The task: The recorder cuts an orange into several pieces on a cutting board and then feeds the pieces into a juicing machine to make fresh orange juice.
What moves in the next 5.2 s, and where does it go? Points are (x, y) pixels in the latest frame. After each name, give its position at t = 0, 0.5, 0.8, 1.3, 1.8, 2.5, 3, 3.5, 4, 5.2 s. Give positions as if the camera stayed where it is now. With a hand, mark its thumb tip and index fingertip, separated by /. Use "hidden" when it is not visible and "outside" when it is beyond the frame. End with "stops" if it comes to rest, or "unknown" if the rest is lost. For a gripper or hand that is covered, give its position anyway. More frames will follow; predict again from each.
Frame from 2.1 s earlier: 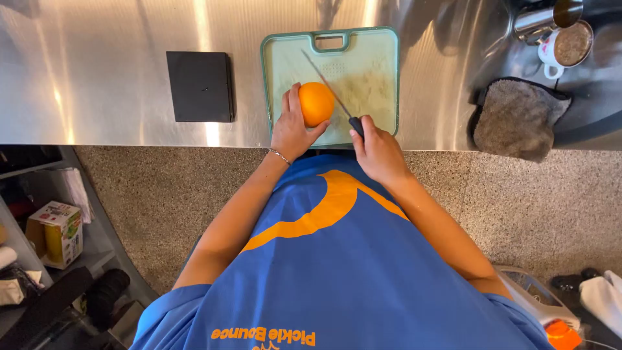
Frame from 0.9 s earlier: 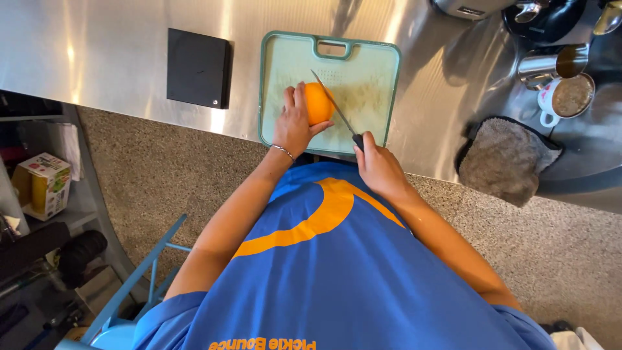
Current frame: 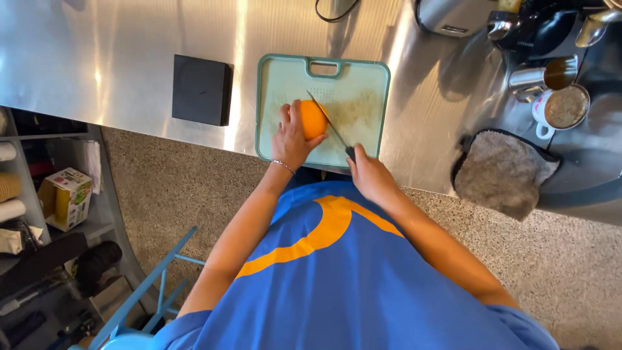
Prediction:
orange: (310, 120) (310, 120) (310, 119) (295, 125) (273, 135) (302, 133) (299, 133) (299, 131) (300, 129) (288, 136)
black-handled kitchen knife: (333, 128) (331, 130) (330, 128) (333, 138) (334, 126) (318, 125) (317, 133) (312, 125) (314, 126) (330, 139)
left hand: (325, 137)/(297, 99) (325, 136)/(295, 99) (324, 135)/(295, 98) (306, 143)/(276, 110) (287, 150)/(256, 116) (315, 149)/(289, 123) (313, 148)/(287, 122) (314, 148)/(287, 122) (314, 146)/(287, 120) (292, 151)/(265, 128)
right hand: (347, 159)/(355, 149) (344, 157)/(352, 146) (343, 156)/(350, 147) (346, 162)/(354, 154) (351, 154)/(353, 138) (337, 157)/(340, 144) (333, 164)/(337, 152) (328, 160)/(333, 147) (330, 161)/(334, 145) (346, 166)/(349, 152)

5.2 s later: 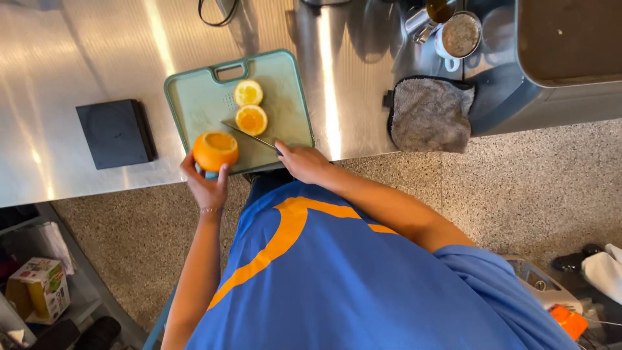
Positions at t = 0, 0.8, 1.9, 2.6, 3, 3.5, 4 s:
orange: (216, 151) (216, 139) (211, 140) (214, 137) (212, 137) (213, 148) (197, 152)
black-handled kitchen knife: (256, 139) (236, 130) (223, 134) (249, 141) (247, 141) (237, 148) (235, 157)
orange peel piece: hidden hidden hidden hidden (176, 117) (171, 134) (162, 143)
left hand: (226, 163)/(190, 151) (236, 151)/(191, 126) (230, 148)/(194, 126) (231, 150)/(197, 126) (228, 149)/(196, 127) (233, 154)/(196, 131) (217, 153)/(178, 137)
right hand: (280, 159)/(279, 145) (267, 153)/(258, 138) (249, 154)/(241, 139) (272, 160)/(263, 151) (270, 161)/(262, 153) (257, 171)/(251, 162) (254, 183)/(251, 172)

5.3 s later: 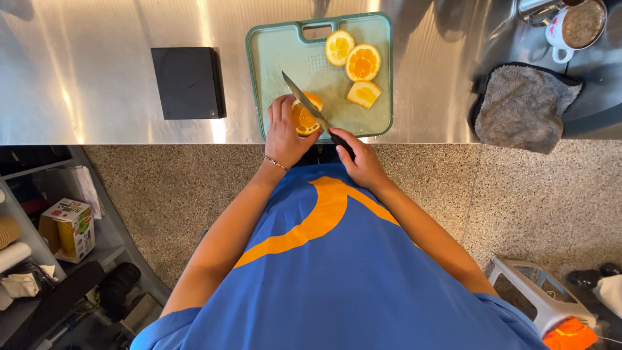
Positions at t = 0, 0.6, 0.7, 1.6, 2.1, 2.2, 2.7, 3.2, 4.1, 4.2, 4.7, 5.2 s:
orange: (305, 115) (304, 116) (303, 116) (298, 115) (294, 114) (292, 111) (288, 109) (295, 107) (287, 109) (283, 108) (288, 110) (308, 104)
black-handled kitchen knife: (316, 112) (310, 111) (323, 126) (316, 129) (310, 121) (306, 113) (334, 113) (346, 117) stops
orange peel piece: (363, 94) (363, 94) (363, 94) (363, 94) (363, 94) (363, 94) (378, 106) (367, 101) stops
orange peel piece: hidden hidden hidden (321, 101) (322, 98) (331, 99) (339, 90) (343, 81) stops
left hand: (320, 130)/(295, 95) (320, 128)/(296, 92) (321, 130)/(297, 93) (322, 128)/(300, 89) (321, 126)/(296, 91) (319, 126)/(296, 91) (308, 128)/(285, 84) (310, 129)/(288, 82) (306, 131)/(286, 85) (304, 129)/(284, 83) (357, 95)/(344, 73) outside
right hand: (337, 149)/(333, 131) (333, 144)/(330, 125) (346, 157)/(342, 138) (350, 155)/(342, 140) (345, 146)/(335, 134) (342, 144)/(333, 132) (373, 147)/(363, 126) outside outside outside (560, 32)/(565, 26) (546, 31)/(531, 39)

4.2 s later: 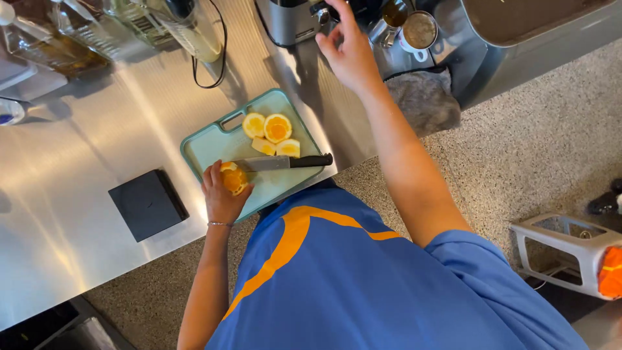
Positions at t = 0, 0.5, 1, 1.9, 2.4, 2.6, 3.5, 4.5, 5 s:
orange: (232, 179) (231, 180) (246, 168) (246, 168) (246, 168) (246, 168) (233, 163) (243, 168) (244, 167)
black-handled kitchen knife: (285, 162) (285, 162) (285, 162) (285, 162) (285, 162) (285, 162) (285, 162) (264, 157) (262, 163)
stainless steel pitcher: (391, 17) (391, 17) (386, 31) (352, 17) (352, 17) (351, 17) (348, 44) stops
juicer spout cap: (323, 16) (323, 16) (323, 16) (350, 12) (357, 10) (353, 5) hidden hidden hidden
left hand: (251, 188)/(219, 162) (273, 148)/(255, 137) (349, 33)/(344, 27) (359, 13)/(355, 17) outside/(360, 17) (365, 10)/(356, 17) (259, 167)/(215, 148) (256, 177)/(220, 160) (257, 177)/(221, 163)
right hand: (316, 50)/(328, 1) (396, 47)/(400, 41) (393, 48)/(387, 56) (375, 29)/(372, 42) (376, 30)/(371, 42) (375, 30)/(371, 45) (377, 66)/(383, 62) (284, 176)/(270, 165) (283, 173)/(267, 164)

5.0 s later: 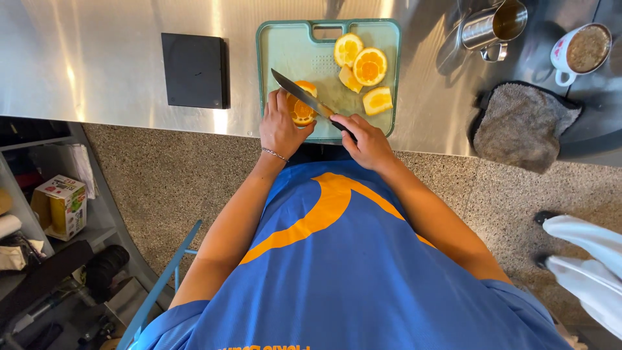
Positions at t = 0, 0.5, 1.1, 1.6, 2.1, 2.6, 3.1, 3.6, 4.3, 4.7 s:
orange: (301, 103) (301, 103) (300, 106) (294, 103) (296, 106) (287, 102) (299, 106) (305, 101) (313, 93) (318, 92)
black-handled kitchen knife: (315, 105) (316, 108) (305, 99) (307, 95) (318, 102) (325, 113) (347, 102) (339, 91) (330, 88) (328, 94)
orange peel piece: hidden hidden hidden hidden hidden (317, 76) (326, 55) (333, 44) stops
left hand: (312, 122)/(285, 87) (315, 120)/(287, 86) (315, 122)/(283, 88) (311, 121)/(277, 91) (311, 122)/(277, 90) (305, 119)/(269, 89) (304, 131)/(301, 82) (324, 115)/(308, 83) (332, 107)/(302, 73) (335, 106)/(299, 87)
right hand: (343, 133)/(333, 116) (353, 134)/(342, 117) (343, 120)/(331, 104) (338, 116)/(328, 101) (350, 118)/(339, 104) (352, 130)/(341, 117) (382, 128)/(377, 111) (368, 125)/(365, 119) (355, 117)/(358, 117) (351, 122)/(355, 120)

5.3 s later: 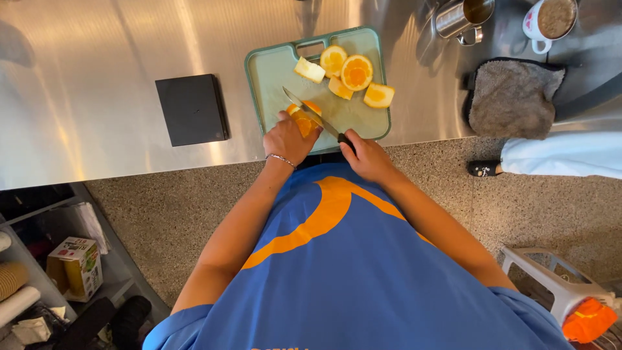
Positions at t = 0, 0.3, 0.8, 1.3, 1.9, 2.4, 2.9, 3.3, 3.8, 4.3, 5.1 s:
orange: (304, 118) (304, 119) (305, 121) (304, 120) (315, 112) (317, 114) (318, 115) (314, 115) (318, 122) (311, 120) (310, 120)
black-handled kitchen knife: (320, 121) (315, 115) (324, 124) (329, 123) (340, 114) (338, 113) (340, 121) (349, 131) (372, 125) (331, 119) (324, 120)
left hand: (322, 129)/(285, 123) (322, 131)/(285, 125) (323, 128)/(287, 123) (322, 128)/(284, 123) (334, 121)/(298, 116) (335, 124)/(291, 111) (336, 125)/(294, 113) (331, 124)/(281, 102) (326, 133)/(313, 98) (328, 130)/(291, 104) (327, 132)/(291, 108)
right hand: (339, 147)/(346, 142) (338, 144)/(345, 137) (346, 148)/(352, 143) (352, 147)/(357, 142) (362, 137)/(365, 136) (360, 133)/(359, 137) (361, 142)/(358, 149) (373, 151)/(369, 152) (392, 140)/(392, 143) (358, 143)/(360, 138) (349, 144)/(354, 135)

